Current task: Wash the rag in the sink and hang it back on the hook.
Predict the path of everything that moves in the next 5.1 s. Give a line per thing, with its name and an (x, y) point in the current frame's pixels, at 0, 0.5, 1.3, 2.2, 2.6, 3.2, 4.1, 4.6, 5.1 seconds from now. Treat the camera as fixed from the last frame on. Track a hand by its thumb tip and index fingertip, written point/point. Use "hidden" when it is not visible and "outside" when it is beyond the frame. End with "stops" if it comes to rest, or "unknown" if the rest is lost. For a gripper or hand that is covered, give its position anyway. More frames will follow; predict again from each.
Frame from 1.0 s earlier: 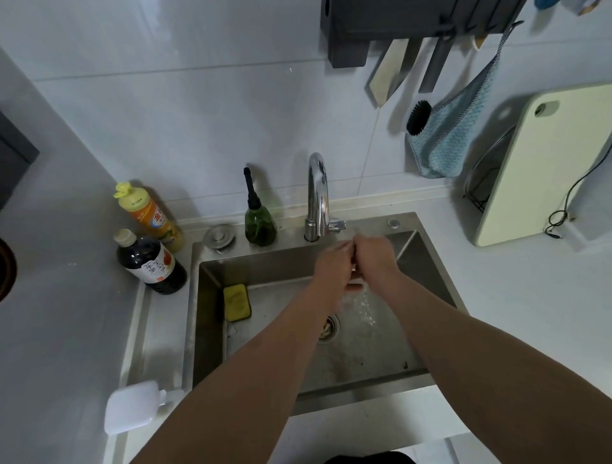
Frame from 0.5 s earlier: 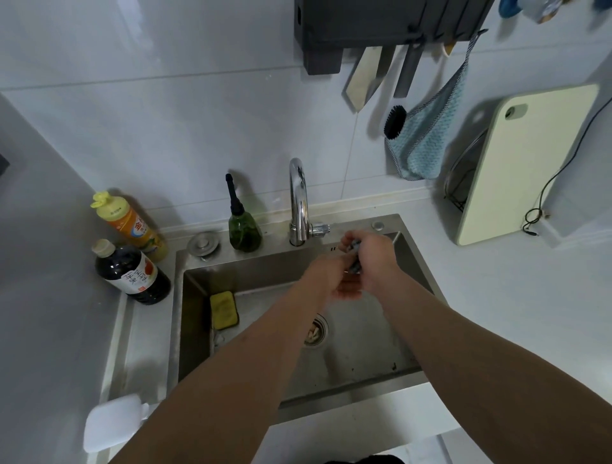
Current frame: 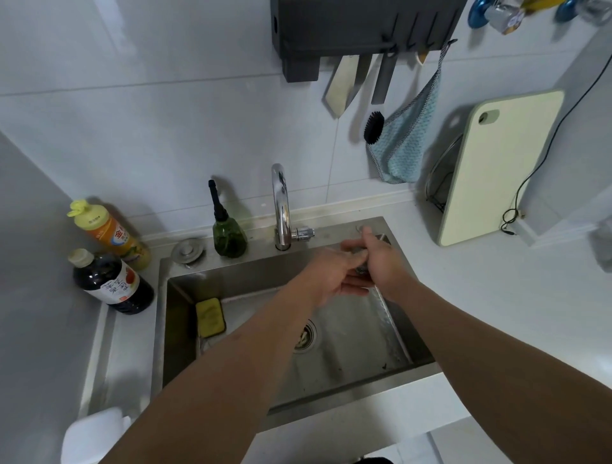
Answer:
blue-gray textured rag: (361, 268) (374, 260) hidden hidden hidden (330, 264) (306, 307) (308, 286) (341, 296)
left hand: (366, 256)/(367, 265) (373, 266)/(373, 260) (418, 218)/(374, 217) (410, 200)/(387, 216) (389, 191)/(377, 212) (333, 251)/(333, 252) (314, 285)/(316, 292) (295, 275)/(293, 290) (315, 238)/(331, 262)
right hand: (364, 230)/(342, 246) (374, 234)/(354, 247) (374, 196)/(373, 219) unknown

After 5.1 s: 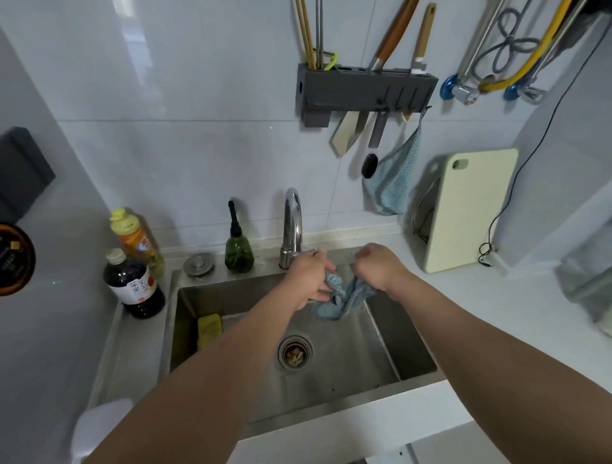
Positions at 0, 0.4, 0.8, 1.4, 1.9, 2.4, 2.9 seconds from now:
blue-gray textured rag: (342, 298) (350, 306) (386, 249) (412, 192) (421, 193) (411, 184) (404, 181)
left hand: (322, 247)/(334, 269) (360, 219)/(360, 239) (388, 210)/(386, 206) (420, 118)/(417, 125) (429, 114)/(428, 119) (400, 117)/(407, 122) (393, 112)/(401, 124)
right hand: (357, 271)/(355, 268) (359, 255)/(366, 243) (394, 190)/(392, 191) (423, 131)/(427, 124) (431, 107)/(427, 117) (415, 111)/(415, 123) (412, 105)/(409, 116)

